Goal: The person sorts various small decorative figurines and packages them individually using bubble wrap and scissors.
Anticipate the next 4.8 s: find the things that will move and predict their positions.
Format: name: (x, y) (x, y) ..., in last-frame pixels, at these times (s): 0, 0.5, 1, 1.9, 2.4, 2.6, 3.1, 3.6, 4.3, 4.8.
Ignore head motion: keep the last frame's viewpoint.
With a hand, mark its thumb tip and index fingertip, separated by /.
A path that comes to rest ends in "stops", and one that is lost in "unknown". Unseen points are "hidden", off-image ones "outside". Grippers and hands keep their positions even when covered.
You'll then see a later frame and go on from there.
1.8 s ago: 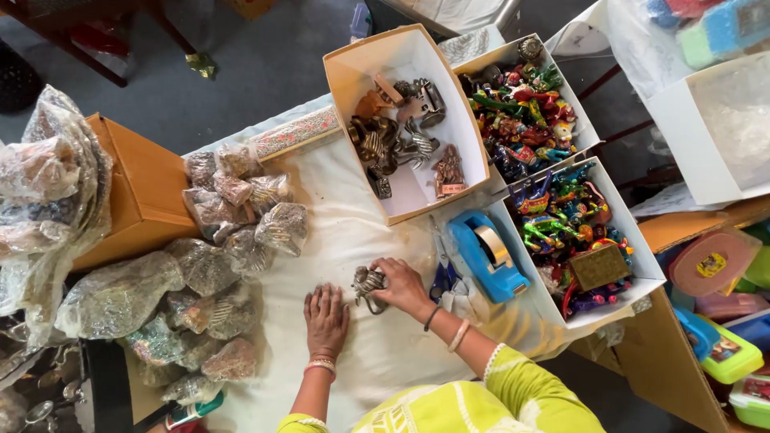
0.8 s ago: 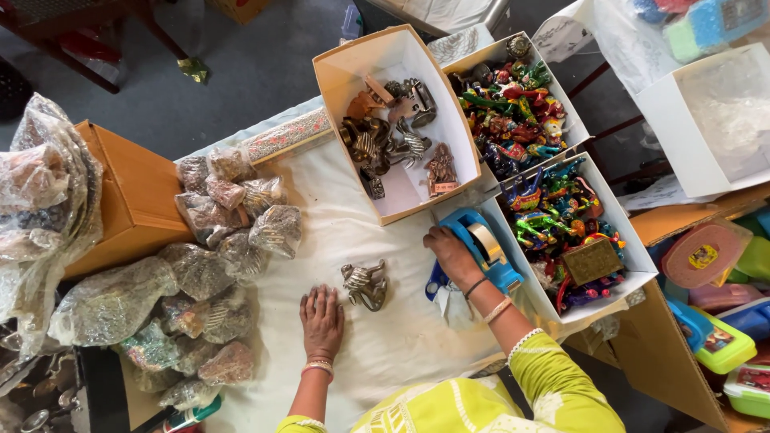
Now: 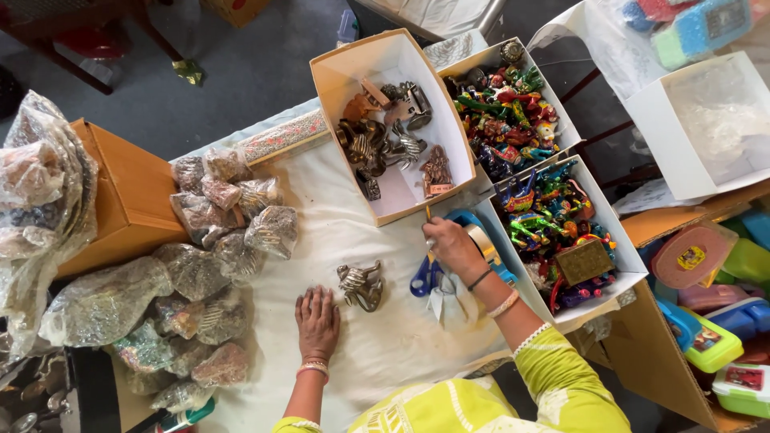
blue-handled scissors: (427, 261) (416, 268) (430, 284) (426, 281) (433, 259) (432, 262) (425, 248) stops
small crumpled plastic scrap: hidden hidden hidden hidden hidden hidden (420, 256) (440, 288) (462, 312) (458, 318)
left hand: (335, 308)/(329, 288) (334, 307)/(327, 288) (385, 310)/(373, 287) (421, 280)/(422, 279) (436, 270)/(427, 253) (435, 276)/(425, 258) (419, 265)/(428, 248) (443, 307)/(436, 270) (454, 320)/(475, 306) (461, 338)/(473, 314)
right hand: (433, 243)/(430, 237) (420, 253)/(420, 245) (426, 268)/(427, 264) (468, 190)/(471, 183) (452, 191)/(457, 182) (455, 184)/(455, 185) (428, 256)/(425, 249) (443, 284)/(437, 269) (468, 310)/(461, 293) (459, 308)/(450, 302)

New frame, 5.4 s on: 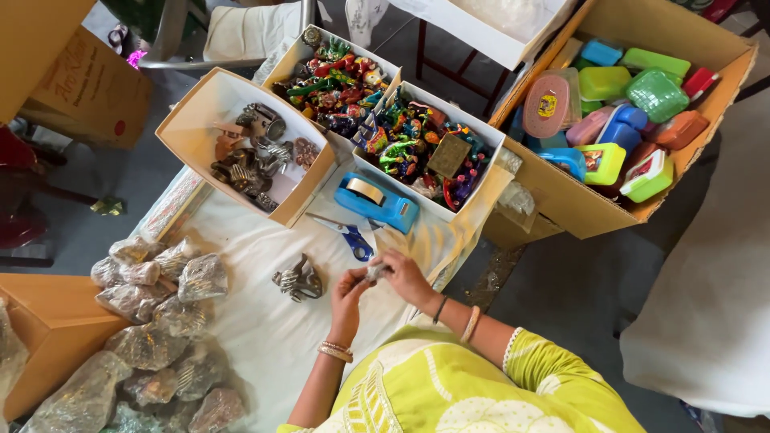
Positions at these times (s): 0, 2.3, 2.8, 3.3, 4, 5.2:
left hand: (366, 281)/(368, 272) (353, 344)/(342, 321) (345, 336)/(333, 311) (332, 342)/(325, 320) (332, 385)/(322, 366) outside
right hand: (377, 271)/(372, 263) (545, 220)/(550, 216) (553, 177)/(551, 180) (329, 265)/(322, 253) (369, 275)/(357, 264) (350, 240)/(339, 234)

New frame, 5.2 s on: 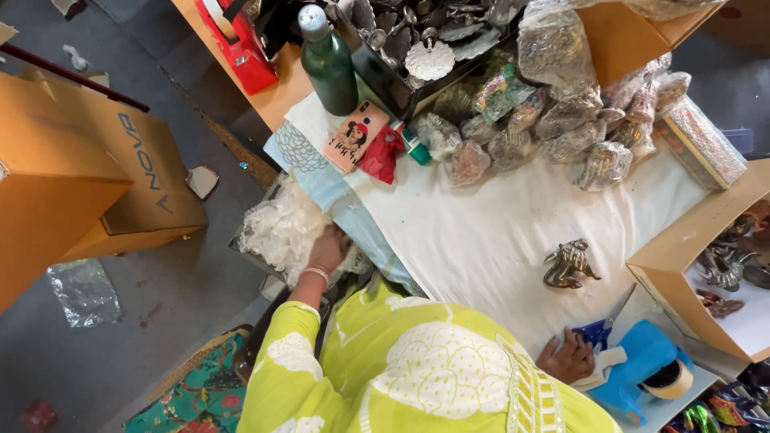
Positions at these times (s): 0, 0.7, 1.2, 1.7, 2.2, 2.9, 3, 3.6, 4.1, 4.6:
clear bubble wrap sheet: hidden (293, 220) (473, 239) (524, 267) (531, 275) (521, 281) (509, 284) (503, 301) stops
left hand: (346, 243)/(346, 229) (298, 219)/(305, 212) (465, 239)/(476, 228) (508, 263)/(515, 254) (525, 282)/(535, 273) (496, 289)/(511, 259) (480, 294)/(493, 263) (490, 295)/(504, 296) (502, 280)/(508, 277) (517, 271)/(518, 269)
right hand: (556, 337)/(568, 330) (559, 331)/(573, 328) (480, 273)/(487, 249) (536, 295)/(534, 296) (526, 303)/(530, 293) (533, 303)/(537, 302) (509, 309)/(519, 306) (523, 305)/(515, 293) (524, 307)/(534, 312) (533, 309)/(536, 299)

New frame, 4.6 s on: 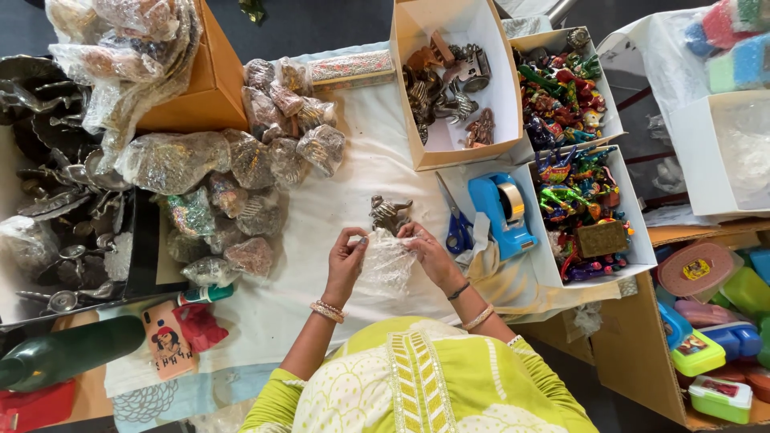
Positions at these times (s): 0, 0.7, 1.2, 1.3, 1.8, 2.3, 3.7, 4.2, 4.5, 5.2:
blue-handled scissors: (456, 220) (456, 220) (456, 220) (456, 220) (456, 220) (456, 220) (481, 215) (536, 221) (556, 221) (460, 291)
clear bubble wrap sheet: (386, 262) (395, 242) (394, 249) (395, 254) (397, 261) (398, 258) (435, 238) stops
left hand: (365, 240)/(365, 237) (355, 259)/(354, 247) (359, 257)/(354, 235) (364, 269)/(356, 234) (361, 282)/(361, 241) (366, 286)/(356, 235) (417, 275)/(435, 254) (422, 268)/(430, 248) (422, 265)/(432, 249) (426, 259)/(435, 248)
right hand: (407, 242)/(401, 232) (442, 212)/(441, 211) (427, 231)/(429, 236) (434, 227)/(433, 233) (439, 222)/(444, 228) (443, 236)/(439, 231) (471, 224)/(472, 208) (504, 249)/(511, 223) (525, 253)/(527, 222) (450, 309)/(450, 306)

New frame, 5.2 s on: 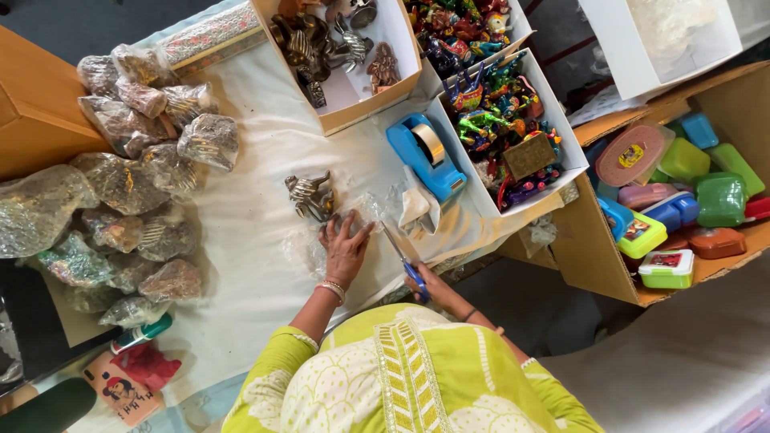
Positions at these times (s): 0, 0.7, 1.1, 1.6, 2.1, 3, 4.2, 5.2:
blue-handled scissors: (405, 265) (400, 254) (398, 249) (405, 264) (403, 259) (399, 239) (399, 212) (399, 212)
clear bubble wrap sheet: (342, 236) (339, 235) (338, 234) (338, 234) (339, 236) (338, 236) (326, 249) (330, 245)
left hand: (368, 238)/(373, 225) (369, 240)/(375, 227) (369, 240)/(375, 227) (368, 240)/(375, 227) (368, 241)/(374, 227) (369, 245)/(375, 231) (343, 256)/(346, 237) (314, 276)/(304, 257)
right hand: (406, 280)/(406, 275) (395, 264)/(400, 261) (393, 260)/(399, 260) (402, 275)/(406, 278) (398, 266)/(404, 271) (393, 249)/(398, 252) (384, 219)/(386, 212) (377, 234)/(374, 221)

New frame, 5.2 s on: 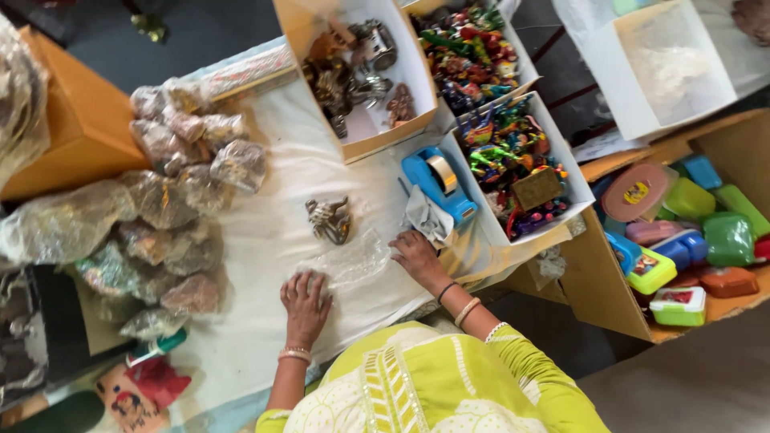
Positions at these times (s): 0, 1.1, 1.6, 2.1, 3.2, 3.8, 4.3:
clear bubble wrap sheet: (349, 265) (344, 265) (344, 265) (317, 271) (329, 266) (343, 271) (343, 271)
colourful enamel animal figurine: hidden hidden (489, 121) (346, 252) (333, 266) (469, 187) (543, 141)
left hand: (331, 295)/(323, 275) (322, 288)/(323, 282) (314, 298)/(317, 288) (319, 305)/(321, 292) (334, 291)/(323, 274) (328, 296)/(314, 275) (327, 298)/(315, 278)
right hand: (394, 258)/(392, 245) (489, 148)/(498, 142) (469, 137)/(483, 117) (353, 273)/(345, 253) (349, 273)/(340, 254) (465, 199)/(485, 182) (536, 150)/(561, 145)

